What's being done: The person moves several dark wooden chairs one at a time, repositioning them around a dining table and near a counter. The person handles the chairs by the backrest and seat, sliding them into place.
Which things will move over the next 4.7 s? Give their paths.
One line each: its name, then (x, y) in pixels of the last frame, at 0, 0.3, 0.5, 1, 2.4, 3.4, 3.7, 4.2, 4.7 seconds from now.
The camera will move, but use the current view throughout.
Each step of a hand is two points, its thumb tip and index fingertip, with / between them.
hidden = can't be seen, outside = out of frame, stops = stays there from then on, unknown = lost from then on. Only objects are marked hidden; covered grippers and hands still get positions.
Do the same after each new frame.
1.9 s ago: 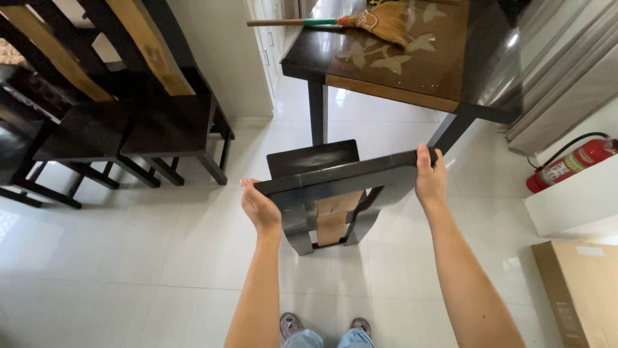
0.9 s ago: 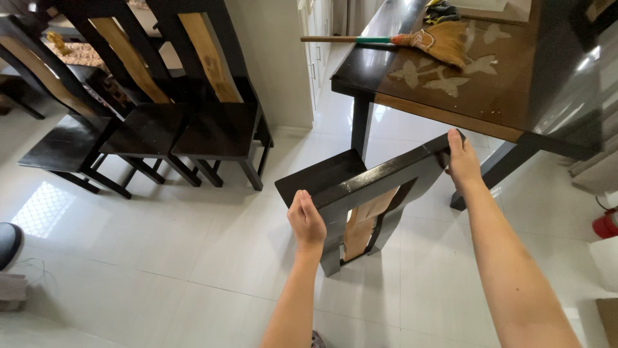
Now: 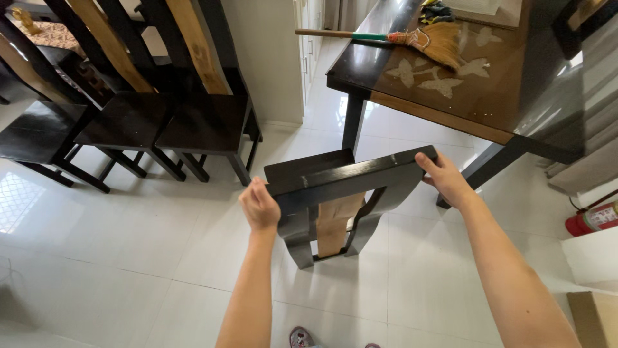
dark wooden chair with tan slat: (335, 201) (319, 204) (303, 206) (261, 212) (229, 205) (200, 199) (197, 204) (192, 212) (174, 216)
left hand: (255, 177)/(267, 186) (227, 175)/(246, 188) (203, 174)/(223, 184) (136, 171)/(173, 176) (126, 165)/(150, 168) (154, 160)/(156, 173) (156, 159)/(155, 176) (154, 157)/(157, 171) (123, 159)/(129, 174)
right hand: (420, 153)/(414, 155) (395, 166)/(394, 169) (376, 184)/(378, 183) (307, 228)/(310, 206) (192, 158)/(193, 155) (140, 187)/(142, 165) (153, 206)/(160, 172) (155, 210)/(157, 171) (137, 216)/(134, 174)

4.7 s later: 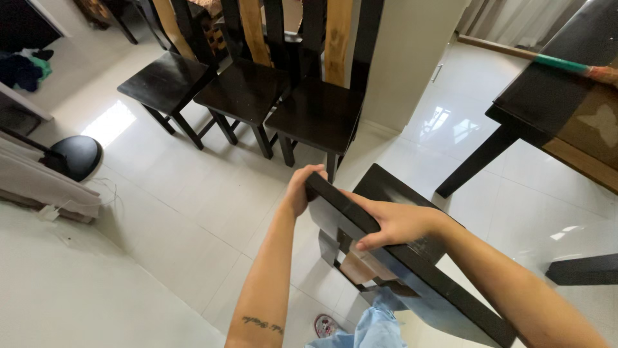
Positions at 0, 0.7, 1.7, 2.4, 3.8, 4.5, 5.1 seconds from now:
dark wooden chair with tan slat: (381, 251) (290, 218) (238, 184) (194, 157) (156, 101) (122, 82) (128, 80)
left hand: (317, 165)/(319, 182) (214, 139)/(219, 159) (141, 112)/(161, 128) (111, 96)/(129, 111) (74, 49)/(88, 63) (30, 33)/(51, 43) (59, 32)/(83, 38)
right hand: (362, 249)/(337, 189) (266, 202)/(257, 181) (236, 116)/(233, 116) (202, 84)/(206, 83) (170, 44)/(172, 43) (123, 31)/(127, 28) (79, 28)/(81, 32)

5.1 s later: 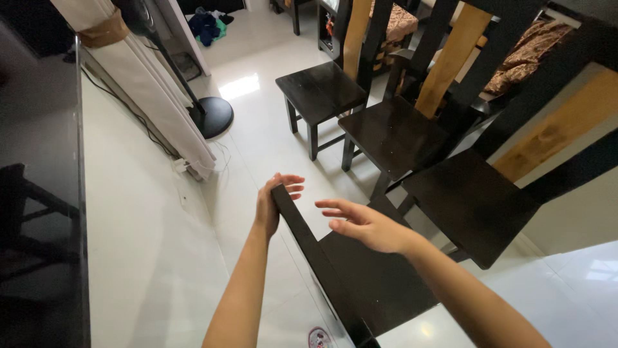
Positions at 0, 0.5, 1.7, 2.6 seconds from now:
dark wooden chair with tan slat: (348, 276) (336, 270) (299, 245) (284, 188)
left hand: (275, 174)/(296, 179) (274, 175)/(281, 193) (219, 159)/(234, 171) (247, 117)/(225, 96)
right hand: (331, 223)/(317, 205) (282, 260)/(287, 198) (250, 218)/(246, 182) (239, 156)/(240, 115)

